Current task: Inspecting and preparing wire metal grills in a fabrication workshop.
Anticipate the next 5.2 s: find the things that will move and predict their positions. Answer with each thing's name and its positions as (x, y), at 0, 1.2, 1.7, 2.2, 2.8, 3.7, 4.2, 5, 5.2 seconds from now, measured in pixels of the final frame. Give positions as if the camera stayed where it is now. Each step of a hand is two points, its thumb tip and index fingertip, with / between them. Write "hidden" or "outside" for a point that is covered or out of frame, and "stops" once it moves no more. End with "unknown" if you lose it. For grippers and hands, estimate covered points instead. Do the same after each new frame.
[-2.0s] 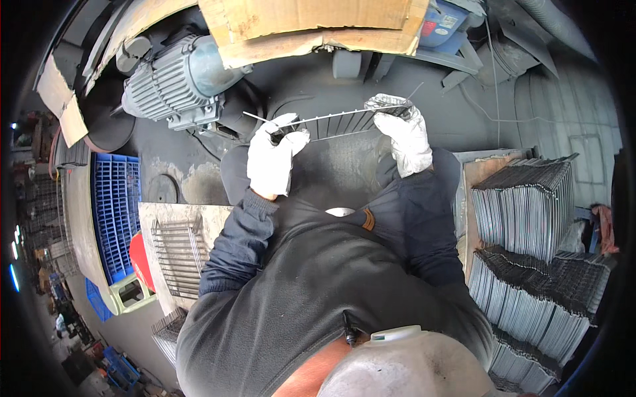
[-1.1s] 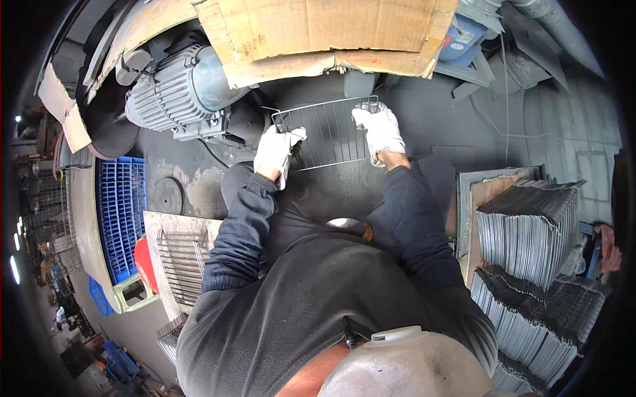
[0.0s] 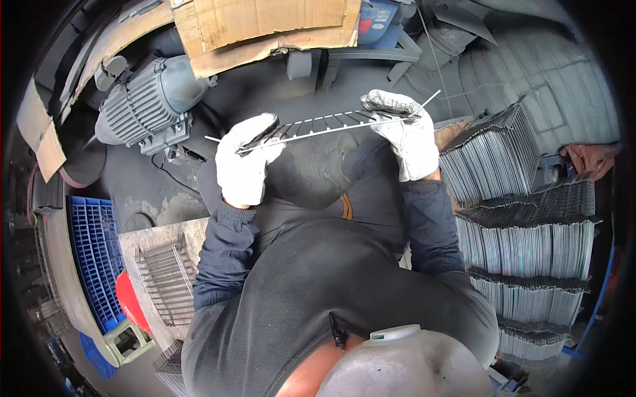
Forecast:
wire metal grill: (326, 125) (316, 120) (327, 108) (333, 110) (562, 110) (505, 121) (506, 126) (512, 126) (515, 125)
left hand: (275, 144)/(269, 119) (284, 110)/(285, 111) (299, 100)/(293, 103) (307, 99)/(304, 105) (299, 138)/(298, 150) (305, 155)/(297, 161) (306, 160)/(295, 164) stops
right hand: (373, 123)/(375, 97) (351, 101)/(351, 96) (354, 93)/(353, 92) (364, 95)/(362, 92) (575, 150)/(582, 142) (519, 137)/(528, 132) (520, 149)/(529, 143) (527, 148)/(528, 136) (523, 147)/(524, 138)

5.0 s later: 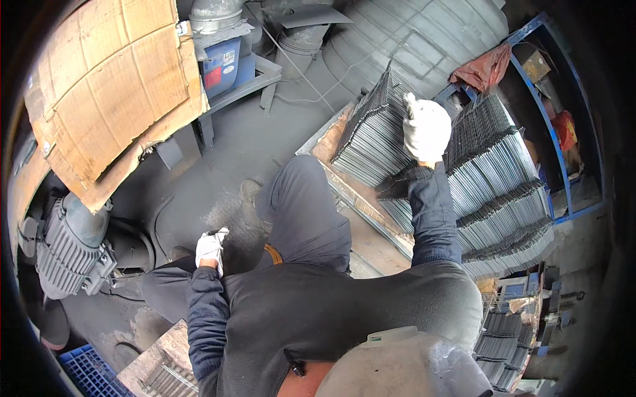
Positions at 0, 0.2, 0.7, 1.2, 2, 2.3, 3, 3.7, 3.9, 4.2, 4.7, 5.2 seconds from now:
wire metal grill: (388, 99) (391, 97) (400, 93) (405, 94) hidden hidden hidden hidden hidden hidden hidden hidden
pair of dirty white work gloves: hidden hidden hidden hidden hidden hidden hidden (187, 309) (181, 300) (190, 307) (180, 330) (206, 316)
left hand: (224, 229)/(217, 233) (225, 227)/(220, 235) (224, 229)/(218, 238) (222, 230)/(217, 238) (214, 239)/(217, 230) (211, 230)/(203, 232) (194, 314)/(186, 306) (147, 316)/(141, 311) (141, 326)/(135, 318) (144, 320)/(144, 305) (158, 348)/(138, 307) (184, 308)/(165, 287)
right hand: (412, 110)/(408, 99) (408, 111)/(405, 103) (407, 119)/(401, 105) (411, 118)/(409, 107) (396, 112)/(400, 103) (384, 111)/(398, 105) (198, 236)/(186, 226) (191, 295)/(172, 308) (205, 269)/(188, 271) (207, 300)/(183, 280) (220, 344)/(204, 334) (196, 273)/(187, 264)

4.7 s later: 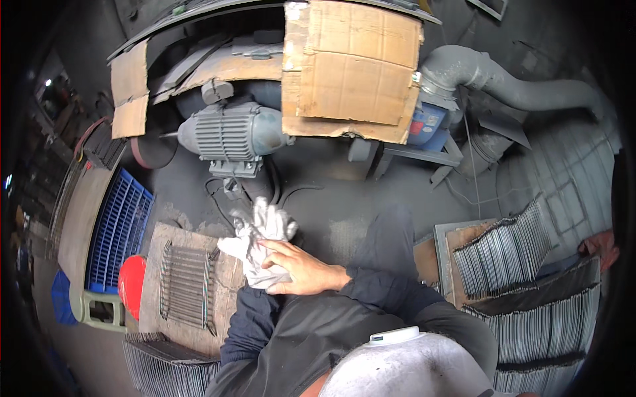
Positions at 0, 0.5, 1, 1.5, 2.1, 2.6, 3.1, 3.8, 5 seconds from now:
pair of dirty white work gloves: (260, 243) (284, 258) (297, 255) (323, 230) (294, 247) (299, 216) outside outside outside
left hand: (228, 236)/(249, 205) (280, 237)/(287, 212) (275, 237)/(309, 225) (282, 284)/(272, 256) (293, 253)/(289, 235) (285, 231)/(303, 212) (305, 218)/(323, 217) (308, 217)/(326, 217) unknown
right hand: (273, 279)/(272, 263) (309, 230)/(308, 221) (321, 221)/(318, 215) (351, 211)/(355, 204) (320, 262)/(322, 212) (324, 234)/(321, 219) outside outside outside

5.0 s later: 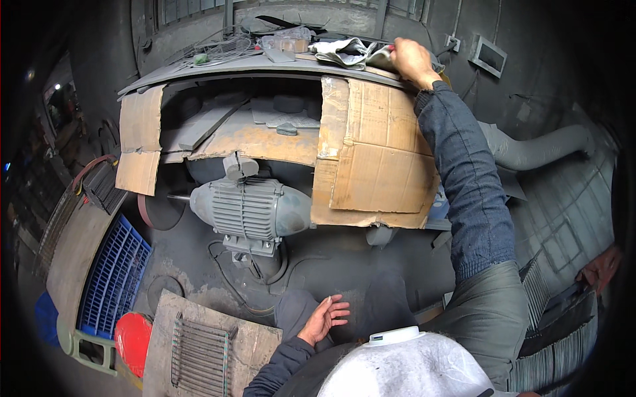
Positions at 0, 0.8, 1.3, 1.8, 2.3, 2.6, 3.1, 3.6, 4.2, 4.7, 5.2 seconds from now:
white knit glove with red cuff: hidden (449, 131) (474, 258) outside outside outside (438, 324) (371, 309) (364, 307) (387, 310) (364, 325)
white knit glove with red cuff: hidden (451, 142) (470, 262) outside outside outside (435, 327) (364, 308) (356, 307) (350, 308) (351, 338)
right hand: (396, 49)/(401, 47) (489, 97)/(487, 98) (463, 269)/(475, 255) outside outside outside (446, 338)/(446, 329) (383, 328)/(381, 317) (382, 299)/(380, 299) (398, 300)/(395, 299) (375, 311)/(371, 310)

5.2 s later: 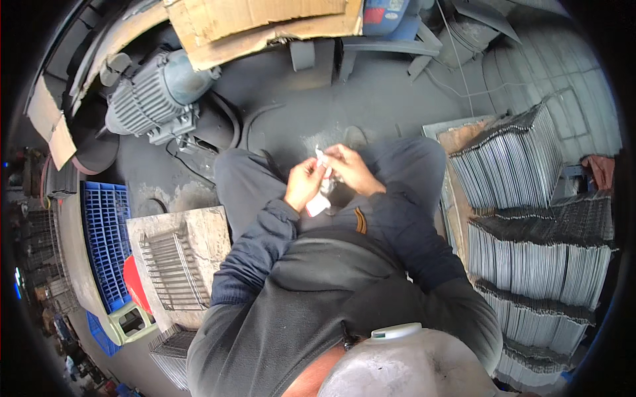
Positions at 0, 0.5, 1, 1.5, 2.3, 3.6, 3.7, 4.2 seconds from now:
white knit glove with red cuff: (327, 175) (326, 153) (301, 149) (322, 139) (324, 139) (345, 155) (341, 150) (335, 168)
white knit glove with red cuff: (318, 194) (316, 194) (303, 169) (307, 185) (313, 194) (323, 203) (320, 205) (318, 199)
left hand: (328, 166)/(328, 167) (320, 165)/(315, 163) (292, 145)/(289, 146) (314, 154)/(307, 156) (331, 167)/(329, 169) (343, 181)/(341, 181) (340, 184)/(339, 186) (329, 177)/(326, 171)
right hand: (329, 156)/(327, 156) (323, 169)/(323, 157) (314, 158)/(305, 149) (319, 137)/(313, 141) (386, 186)/(383, 174) (330, 143)/(331, 140) (325, 149)/(327, 140) (315, 178)/(316, 166)

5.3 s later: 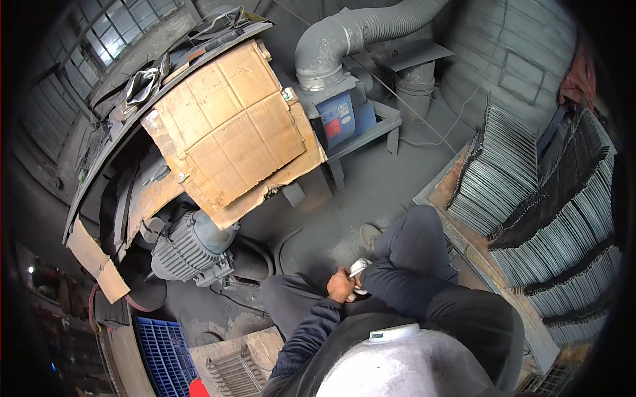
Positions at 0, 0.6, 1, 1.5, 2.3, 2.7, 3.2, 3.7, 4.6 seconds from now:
white knit glove with red cuff: (360, 268) (351, 262) (348, 265) (355, 259) (355, 250) hidden hidden hidden hidden
white knit glove with red cuff: (351, 296) (352, 294) (353, 293) (353, 292) (359, 293) (352, 282) (327, 265) (348, 258) (347, 270)
left hand: (353, 276)/(350, 274) (352, 278)/(353, 272) (354, 277)/(354, 272) (353, 266)/(350, 267) (357, 266)/(360, 270) (333, 258)/(339, 266) (307, 254)/(308, 257) (348, 264)/(344, 258) (340, 265)/(341, 263)
right hand: (336, 280)/(328, 274) (346, 262)/(342, 252) (345, 254)/(341, 245) (341, 251)/(339, 245) (343, 238)/(342, 245) (341, 251)/(340, 243) (342, 266)/(336, 268) (348, 265)/(342, 262) (337, 264)/(339, 267)

